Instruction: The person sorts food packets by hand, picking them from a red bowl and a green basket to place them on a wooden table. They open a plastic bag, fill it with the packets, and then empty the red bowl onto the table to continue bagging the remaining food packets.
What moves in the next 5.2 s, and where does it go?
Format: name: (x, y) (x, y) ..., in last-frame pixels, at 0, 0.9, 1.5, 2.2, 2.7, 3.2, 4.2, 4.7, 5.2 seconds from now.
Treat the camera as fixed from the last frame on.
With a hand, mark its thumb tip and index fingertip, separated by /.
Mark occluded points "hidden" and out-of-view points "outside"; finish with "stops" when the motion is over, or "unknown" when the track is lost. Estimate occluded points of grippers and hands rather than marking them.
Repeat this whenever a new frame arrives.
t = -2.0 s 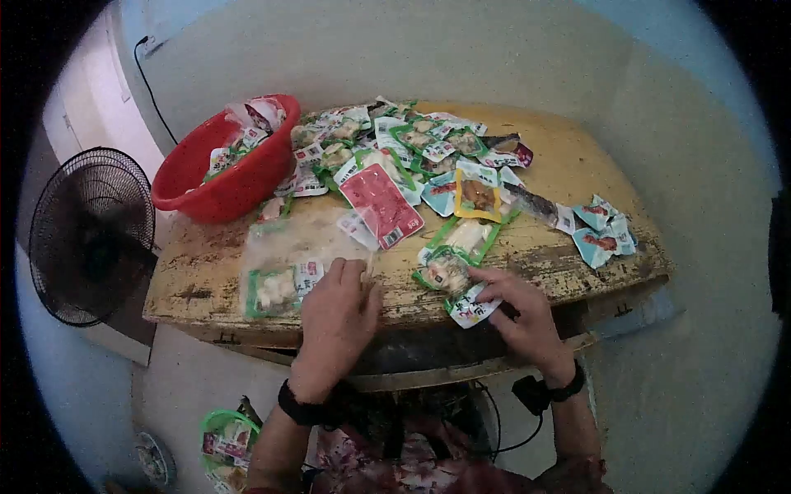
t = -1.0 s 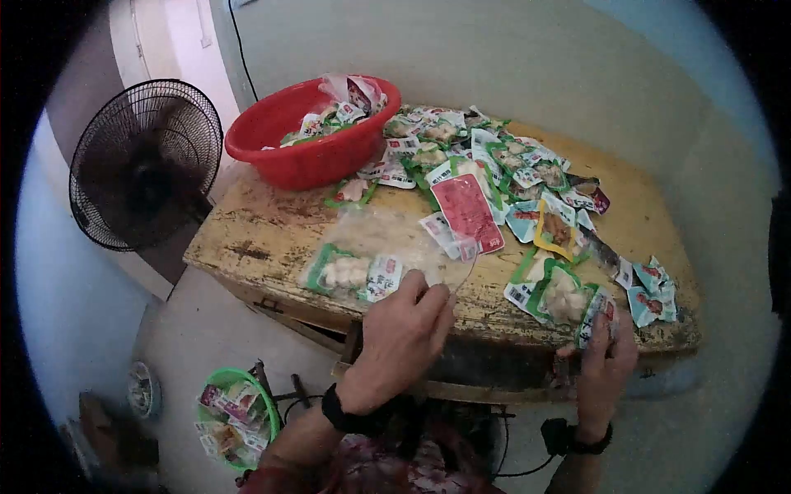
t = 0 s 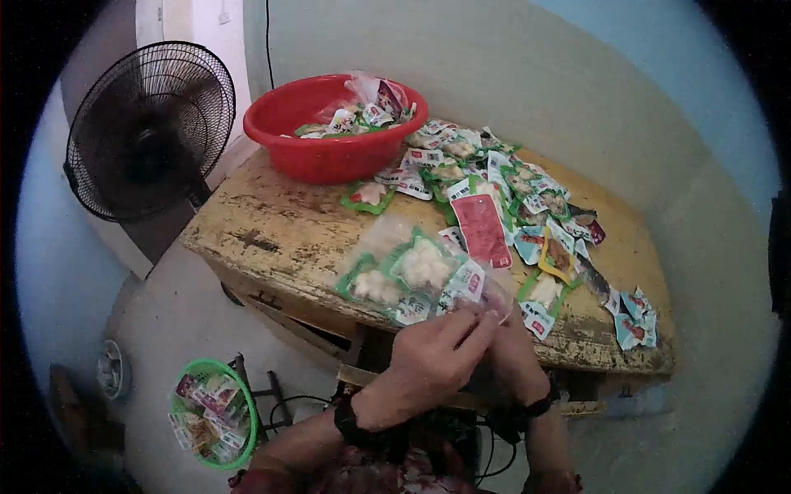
clear plastic zip bag: (418, 272) (436, 277) (441, 280) (459, 276) (447, 279) (447, 279) (447, 279) (457, 277) (466, 293)
green packet of pale food chunks: (435, 269) (410, 254) (418, 249) stops
green packet of white food strips: (543, 299) (543, 299) (543, 299) (531, 325) (501, 348) (505, 342) (517, 364) (566, 340) (521, 334)
left hand: (478, 336)/(494, 315) (408, 315)/(412, 290) (432, 319)/(418, 265) (447, 313)/(452, 261) (472, 368)/(455, 324) (470, 368)/(449, 306) (498, 359)/(486, 314) (484, 325)/(487, 316) (480, 358)/(506, 340)
right hand: (462, 299)/(455, 279) (434, 269)/(440, 241) (480, 319)/(466, 292) (518, 378)/(517, 349) (476, 410)/(473, 388) (478, 413)/(496, 386) (511, 380)/(510, 363) (568, 353)/(559, 345) (524, 342)/(512, 339)

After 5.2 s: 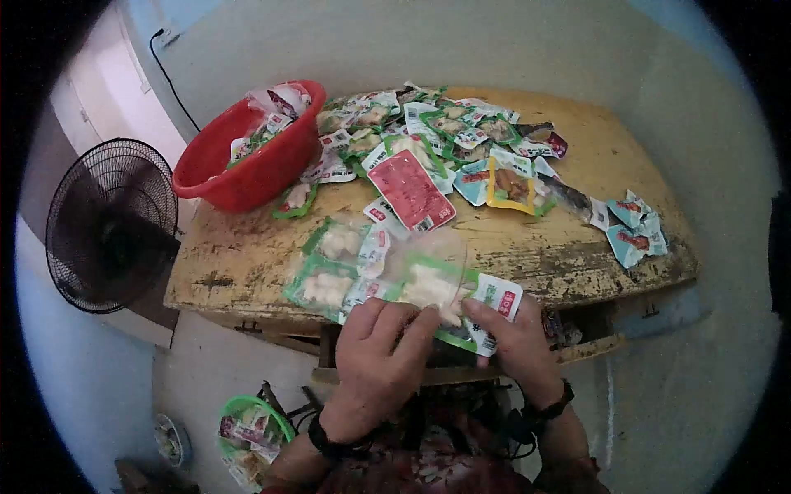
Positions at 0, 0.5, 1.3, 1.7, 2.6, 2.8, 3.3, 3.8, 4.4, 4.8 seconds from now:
clear plastic zip bag: (377, 269) (353, 274) (363, 265) (363, 268) (375, 273) (372, 276) (358, 265) (345, 265) (320, 265) (320, 265)
green packet of white food strips: (447, 299) (353, 282) (327, 282) (325, 290) (335, 279) (295, 287) stops
yellow snack packet: (512, 183) (512, 183) (512, 183) (512, 183) (512, 183) (512, 183) (512, 183) (507, 181) (430, 260) (388, 312)
left hand: (418, 335)/(432, 310) (424, 339)/(430, 312) (347, 328)/(297, 258) (357, 325)/(339, 254) (344, 325)/(340, 260) (344, 327)/(343, 254) (325, 305)/(336, 258) (320, 311)/(328, 258) (396, 393)/(389, 295) (380, 339)/(396, 315)
right hand: (470, 302)/(462, 300) (399, 276)/(391, 271) (374, 288)/(376, 253) (372, 281)/(358, 244) (423, 294)/(415, 277) (411, 302)/(397, 290) (444, 275)/(431, 267) (518, 209)/(507, 177) (478, 302)/(462, 263) (453, 356)/(458, 309)

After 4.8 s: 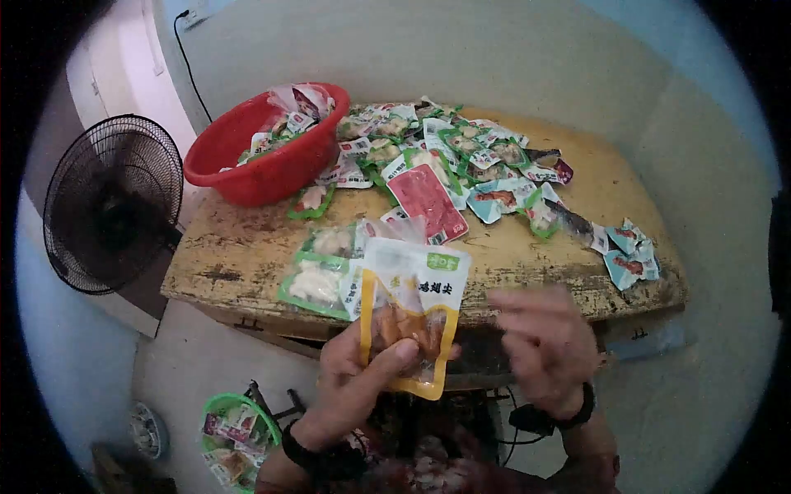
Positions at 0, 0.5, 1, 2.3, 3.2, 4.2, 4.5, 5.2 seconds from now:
clear plastic zip bag: (346, 262) (346, 262) (359, 265) (373, 271) (354, 265) (364, 267) (339, 242) (315, 236)
green packet of white food strips: (319, 285) (319, 285) (319, 285) (319, 285) (319, 285) (339, 290) (345, 282) (333, 228)
yellow snack packet: (410, 316) (495, 328) (455, 276) (382, 245) (341, 237) (348, 239) (306, 229) (291, 245)
left hand: (412, 340)/(423, 319) (440, 366)/(420, 318) (410, 299)/(410, 278) (354, 302)/(349, 266) (351, 309)/(349, 279) (326, 278)/(332, 228) (317, 259)/(313, 234) (302, 287)/(297, 267)
right hand: (479, 357)/(492, 312) (528, 308)/(523, 297) (487, 278)/(479, 259) (413, 254)/(410, 236) (378, 236)/(381, 231) (470, 310)/(467, 295) (425, 324)/(435, 290) (342, 275)/(357, 221)

